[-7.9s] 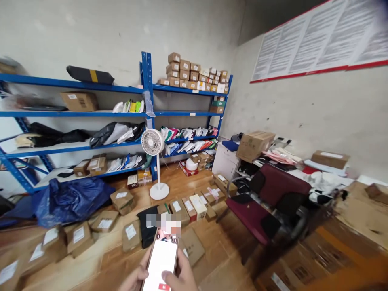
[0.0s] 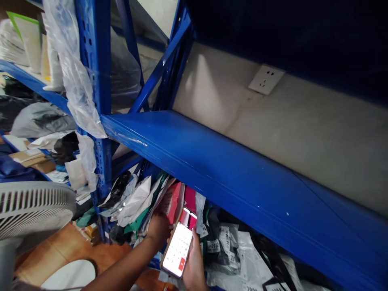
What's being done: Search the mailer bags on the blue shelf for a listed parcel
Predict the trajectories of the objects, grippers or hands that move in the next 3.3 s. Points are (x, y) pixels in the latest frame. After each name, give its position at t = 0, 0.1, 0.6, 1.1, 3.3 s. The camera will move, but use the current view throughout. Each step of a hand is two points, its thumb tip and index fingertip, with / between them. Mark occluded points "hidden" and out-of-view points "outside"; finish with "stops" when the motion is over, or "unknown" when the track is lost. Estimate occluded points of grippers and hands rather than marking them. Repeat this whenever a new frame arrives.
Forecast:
smartphone: (179, 245) (177, 248) (182, 252) (180, 256) hidden
salmon-red mailer bag: (172, 202) (172, 202) (172, 204) (171, 196) (161, 192)
left hand: (165, 227)/(165, 225) (165, 227)/(164, 220) (162, 223)/(166, 213) (168, 214)/(177, 205) (153, 211)/(159, 202)
right hand: (192, 228)/(176, 227) (191, 228)/(177, 229) (200, 242)/(182, 240) (194, 250)/(177, 248) unknown

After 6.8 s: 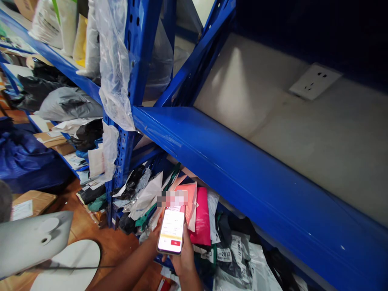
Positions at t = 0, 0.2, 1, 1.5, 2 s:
smartphone: (172, 227) (172, 227) (180, 240) (205, 255) (202, 256)
right hand: (184, 222)/(166, 222) (184, 222)/(165, 222) (180, 255)/(193, 231) (212, 266)/(210, 242) (211, 266)/(211, 243)

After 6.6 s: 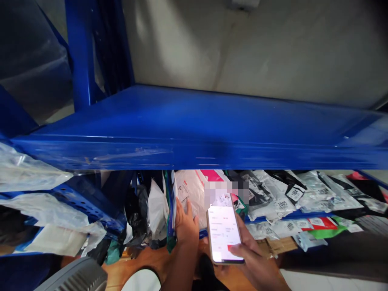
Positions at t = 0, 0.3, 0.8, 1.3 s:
right hand: (226, 246)/(229, 209) (233, 250)/(231, 212) (227, 252)/(230, 211) (234, 253)/(235, 212)

